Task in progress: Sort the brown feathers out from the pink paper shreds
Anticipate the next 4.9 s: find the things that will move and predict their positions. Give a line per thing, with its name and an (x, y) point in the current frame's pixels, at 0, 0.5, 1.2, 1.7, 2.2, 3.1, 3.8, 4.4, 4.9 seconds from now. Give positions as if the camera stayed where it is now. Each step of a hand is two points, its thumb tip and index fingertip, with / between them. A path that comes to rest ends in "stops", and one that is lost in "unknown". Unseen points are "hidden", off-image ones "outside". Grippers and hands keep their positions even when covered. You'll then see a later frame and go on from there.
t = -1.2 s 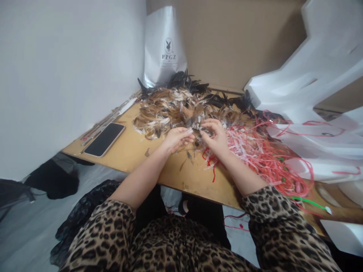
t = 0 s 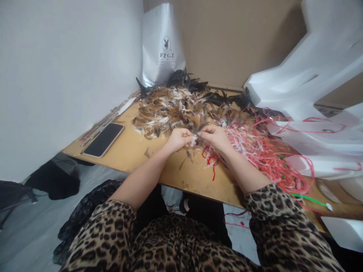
left hand: (199, 138)/(193, 139) (195, 139)/(196, 140) (196, 133)/(192, 133) (193, 134)/(191, 133) (194, 132)/(190, 133) (194, 132)/(190, 132) (192, 132)/(190, 132) (196, 131)/(192, 132) (195, 132)/(193, 133)

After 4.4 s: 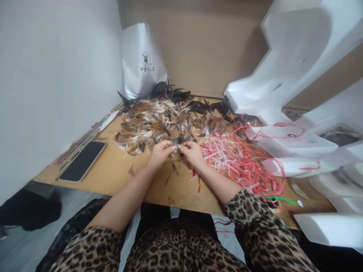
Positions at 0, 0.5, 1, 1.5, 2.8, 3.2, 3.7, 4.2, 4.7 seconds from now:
bunch of brown and grey feathers: (179, 139) (177, 140) (178, 138) (184, 131) (212, 120) hidden hidden hidden hidden
left hand: (177, 147)/(174, 147) (176, 148)/(175, 148) (176, 145)/(174, 145) (175, 144)/(176, 143) (160, 136)/(162, 137) (147, 131)/(152, 137) (152, 132)/(156, 138) (159, 135)/(160, 140) (170, 142)/(168, 142)
right hand: (178, 145)/(180, 149) (178, 145)/(180, 148) (177, 145)/(180, 147) (187, 137)/(189, 139) (219, 117)/(218, 115) (173, 139)/(172, 140) (166, 148)/(172, 149) (169, 142)/(171, 145) (169, 137)/(173, 141)

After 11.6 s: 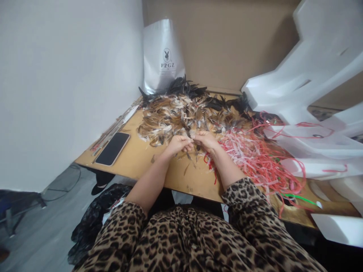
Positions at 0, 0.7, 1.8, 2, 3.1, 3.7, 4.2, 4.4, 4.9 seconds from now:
bunch of brown and white feathers: (189, 134) (188, 136) (189, 134) (188, 134) (184, 132) (185, 132) (183, 130) (177, 127) (171, 125)
left hand: (193, 142)/(193, 144) (193, 146)/(191, 149) (191, 141)/(190, 142) (192, 142)/(191, 143) (184, 135)/(186, 134) (187, 137)/(187, 136) (184, 133)/(184, 134) (181, 131)/(181, 132) (175, 128)/(175, 128)
right hand: (192, 136)/(195, 140) (188, 141)/(192, 144) (191, 136)/(192, 139) (189, 136)/(192, 140) (186, 141)/(187, 131) (187, 139)/(187, 133) (191, 136)/(190, 131) (197, 133)/(195, 132) (189, 139)/(189, 140)

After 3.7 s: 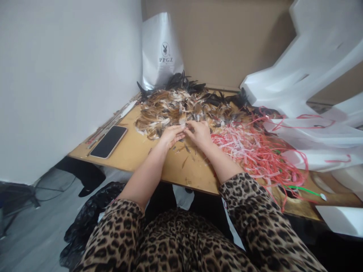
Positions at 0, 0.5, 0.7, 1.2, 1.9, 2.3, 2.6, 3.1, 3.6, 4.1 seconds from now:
bunch of brown and white feathers: (183, 122) (181, 120) (176, 118) (169, 116) (176, 117) (175, 118) (169, 115) (176, 116) (178, 119) (177, 119)
left hand: (185, 127)/(185, 127) (182, 124)/(182, 125) (179, 122)/(179, 123) (173, 119)/(173, 119) (178, 122)/(178, 122) (178, 124)/(179, 123) (173, 120)/(174, 119) (180, 123)/(180, 122) stops
right hand: (185, 130)/(185, 124) (189, 126)/(188, 122) (195, 123)/(194, 123) (188, 131)/(187, 132) (188, 123)/(189, 123) (187, 121)/(189, 122) (188, 124)/(188, 124) (187, 123)/(188, 123) (187, 123)/(188, 123) (182, 125)/(183, 124)

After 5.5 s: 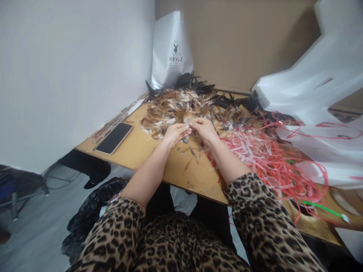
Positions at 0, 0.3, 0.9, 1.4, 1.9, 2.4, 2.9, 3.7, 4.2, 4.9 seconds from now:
right hand: (188, 123)/(191, 124) (189, 122)/(192, 125) (188, 136)/(189, 138) (190, 124)/(191, 125) (188, 124)/(190, 125) (189, 123)/(192, 126) (190, 125)/(192, 126) (189, 123)/(193, 127) (192, 128)/(192, 130) (193, 128)/(192, 129)

